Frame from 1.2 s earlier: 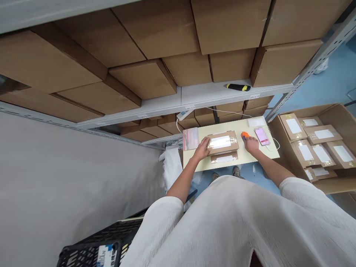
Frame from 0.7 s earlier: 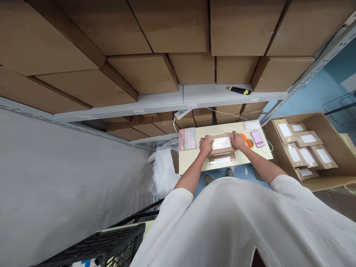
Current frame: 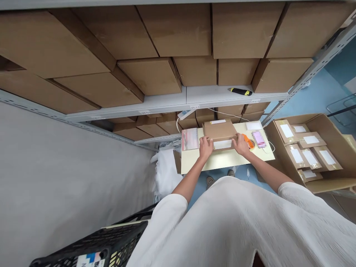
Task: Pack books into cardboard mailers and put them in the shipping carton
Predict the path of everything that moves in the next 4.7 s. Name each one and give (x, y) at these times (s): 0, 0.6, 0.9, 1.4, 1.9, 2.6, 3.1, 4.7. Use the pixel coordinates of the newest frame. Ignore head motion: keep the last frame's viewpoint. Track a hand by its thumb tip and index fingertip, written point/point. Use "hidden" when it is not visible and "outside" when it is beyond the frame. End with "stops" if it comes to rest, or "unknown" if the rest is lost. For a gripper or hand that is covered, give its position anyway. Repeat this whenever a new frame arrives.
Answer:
pink book in plastic sleeve: (190, 139) (190, 139) (190, 139) (190, 139) (190, 139) (190, 139) (190, 139) (182, 137)
left hand: (211, 140)/(209, 137) (209, 141)/(204, 135) (206, 136)/(200, 130) (200, 139)/(201, 139) (210, 139)/(213, 135) (211, 156)/(210, 142) (195, 141)/(197, 138) (183, 143)/(179, 139)
right hand: (233, 139)/(235, 134) (232, 138)/(234, 133) (235, 133)/(236, 128) (240, 135)/(235, 137) (224, 138)/(218, 137) (229, 153)/(225, 132) stops

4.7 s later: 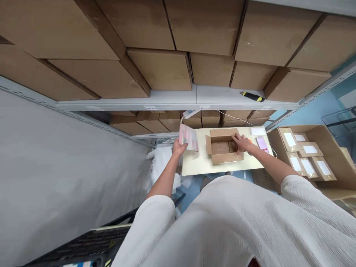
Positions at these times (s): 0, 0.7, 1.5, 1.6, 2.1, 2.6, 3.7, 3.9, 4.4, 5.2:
orange and blue tape dispenser: (255, 147) (255, 147) (255, 147) (255, 147) (255, 147) (255, 147) (241, 134) (233, 138) (235, 137) (239, 139)
pink book in plastic sleeve: (189, 138) (233, 140) (236, 148) (236, 148) (236, 148) hidden hidden hidden hidden hidden
left hand: (187, 143)/(183, 139) (218, 142)/(218, 137) (216, 149)/(210, 137) (219, 155)/(213, 140) (216, 147)/(215, 134) (215, 150)/(219, 143) (216, 149)/(220, 144) (216, 149)/(220, 144) (216, 149)/(220, 144) (228, 136)/(224, 134)
right hand: (234, 156)/(231, 135) (237, 154)/(239, 134) (242, 139)/(241, 133) (240, 140)/(237, 136) (239, 137)/(239, 127) (244, 145)/(242, 141) (246, 133)/(242, 133) (237, 135)/(234, 136) (235, 145)/(238, 138) (237, 146)/(240, 140)

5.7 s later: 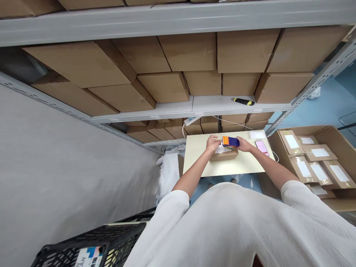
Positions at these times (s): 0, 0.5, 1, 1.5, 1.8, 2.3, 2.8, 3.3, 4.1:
orange and blue tape dispenser: (231, 142) (227, 142) (226, 141) (225, 142) (224, 142) (224, 142) (225, 142) (253, 140) (244, 145)
left hand: (222, 142)/(217, 138) (216, 143)/(210, 138) (199, 146)/(193, 143) (203, 149)/(197, 147) (209, 149)/(204, 149) (209, 150)/(209, 141) (212, 155)/(213, 142) stops
right hand: (230, 149)/(234, 143) (231, 148)/(231, 142) (231, 146)/(233, 141) (228, 147)/(231, 141) (228, 148)/(231, 141) (229, 147)/(230, 141) (231, 147)/(231, 141) (258, 145)/(259, 140) (251, 148)/(246, 143)

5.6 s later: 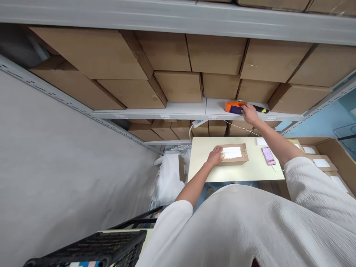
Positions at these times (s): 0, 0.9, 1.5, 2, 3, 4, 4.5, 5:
white shipping label: hidden hidden hidden hidden (266, 137) (256, 135) (256, 138) (242, 142)
left hand: (222, 159)/(224, 148) (238, 158)/(243, 148) (260, 152)/(261, 148) (258, 153)/(259, 148) (264, 139)/(265, 141) (252, 136)/(253, 137) (252, 137)/(246, 130) (234, 138)/(233, 136)
right hand: (241, 112)/(239, 106) (274, 149)/(274, 142) (271, 145)/(268, 145) (256, 142)/(257, 142) (269, 138)/(269, 139) (279, 141)/(279, 141) (263, 144)/(262, 138) (250, 142)/(250, 141)

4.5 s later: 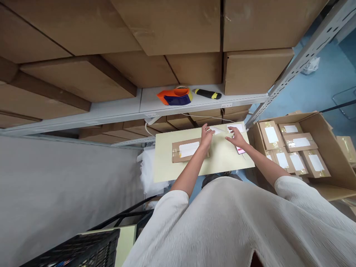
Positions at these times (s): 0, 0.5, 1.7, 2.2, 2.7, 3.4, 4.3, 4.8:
small cardboard mailer box: (189, 151) (189, 151) (190, 152) (189, 153) (190, 153) (237, 152) (304, 165) (318, 156)
white shipping label: (219, 131) (195, 142) (187, 152) (186, 153) (188, 153) (238, 153) (307, 165) (320, 156)
left hand: (213, 131)/(207, 123) (186, 137)/(187, 134) (180, 153)/(182, 146) (187, 161)/(185, 149) (189, 161)/(180, 149) (229, 161)/(226, 143) (292, 167)/(289, 152) (300, 154)/(308, 143)
right hand: (226, 138)/(227, 130) (205, 140)/(207, 138) (199, 148)/(198, 144) (190, 161)/(193, 146) (198, 159)/(204, 144) (240, 165)/(252, 150) (302, 177)/(319, 167) (309, 167)/(328, 166)

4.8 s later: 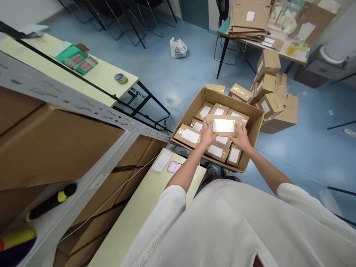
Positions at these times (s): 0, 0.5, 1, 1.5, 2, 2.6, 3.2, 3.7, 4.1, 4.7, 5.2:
small cardboard mailer box: (224, 126) (195, 122) (198, 122) (198, 122) (198, 122) (198, 122) hidden hidden hidden hidden hidden
white shipping label: (224, 125) (195, 121) (197, 122) (197, 122) (197, 122) (197, 122) hidden hidden hidden hidden hidden
left hand: (216, 134)/(213, 121) (197, 132)/(195, 125) (198, 138)/(197, 130) (205, 143)/(204, 135) (211, 166)/(206, 158) outside outside outside outside outside outside
right hand: (228, 136)/(236, 123) (203, 135)/(206, 125) (204, 137)/(206, 128) (213, 142)/(212, 136) (216, 159)/(212, 154) (181, 257)/(175, 258) outside outside outside outside outside

